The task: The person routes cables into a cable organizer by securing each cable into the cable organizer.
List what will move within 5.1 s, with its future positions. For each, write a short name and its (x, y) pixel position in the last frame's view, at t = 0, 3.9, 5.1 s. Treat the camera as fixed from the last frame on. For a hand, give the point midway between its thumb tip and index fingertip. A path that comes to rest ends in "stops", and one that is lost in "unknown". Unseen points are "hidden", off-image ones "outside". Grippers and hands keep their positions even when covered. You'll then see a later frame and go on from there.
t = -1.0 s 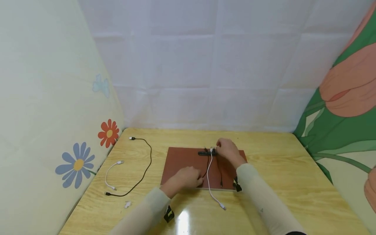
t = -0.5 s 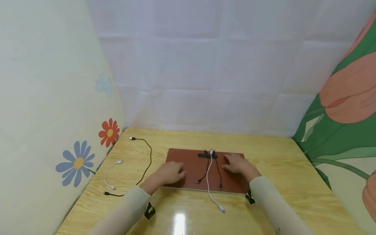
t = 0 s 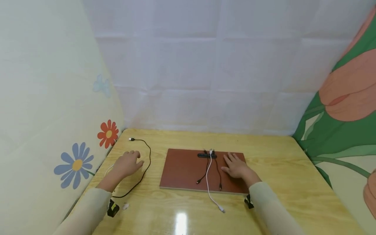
short white cable: (107, 171) (105, 169) (141, 151)
left hand: (142, 163) (111, 161) (145, 145)

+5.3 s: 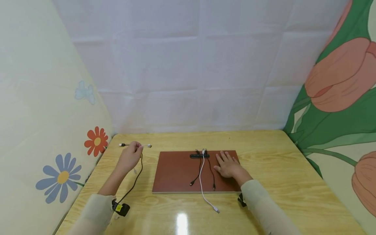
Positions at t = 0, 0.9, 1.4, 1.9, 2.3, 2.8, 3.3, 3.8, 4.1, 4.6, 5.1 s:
short white cable: (135, 155) (164, 153) (178, 151) (186, 156) (191, 161) (194, 161) (195, 162) (195, 163) stops
left hand: (142, 148) (172, 146) (186, 148) (189, 158) (188, 168) (192, 169) (194, 172) (194, 177) (193, 180) stops

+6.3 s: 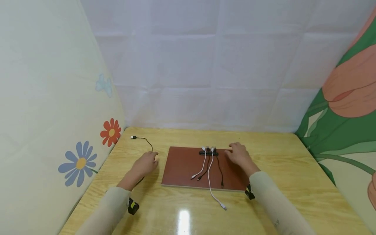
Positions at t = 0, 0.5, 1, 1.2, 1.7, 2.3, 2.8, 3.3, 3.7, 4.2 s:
long black cable: (149, 169) (148, 169) (148, 168) (148, 167) (148, 167) (148, 168) (146, 168) (136, 164) (136, 159) (152, 146)
left hand: (158, 159) (153, 156) (151, 156) (151, 156) (150, 155) (153, 157) (154, 151) (152, 139) (158, 130) (169, 125)
right hand: (230, 149) (228, 151) (228, 157) (228, 158) unknown

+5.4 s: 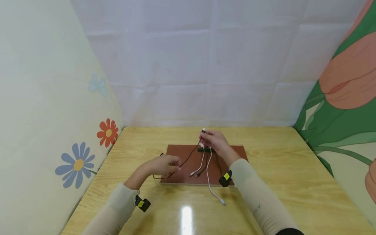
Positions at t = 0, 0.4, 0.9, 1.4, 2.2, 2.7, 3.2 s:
long black cable: (175, 170) (168, 167) (173, 170) (173, 171) (173, 172) (172, 172) hidden
left hand: (181, 170) (174, 170) (184, 168) (197, 161) stops
right hand: (201, 135) (199, 139) (199, 141) (199, 143) (201, 145) (200, 146) unknown

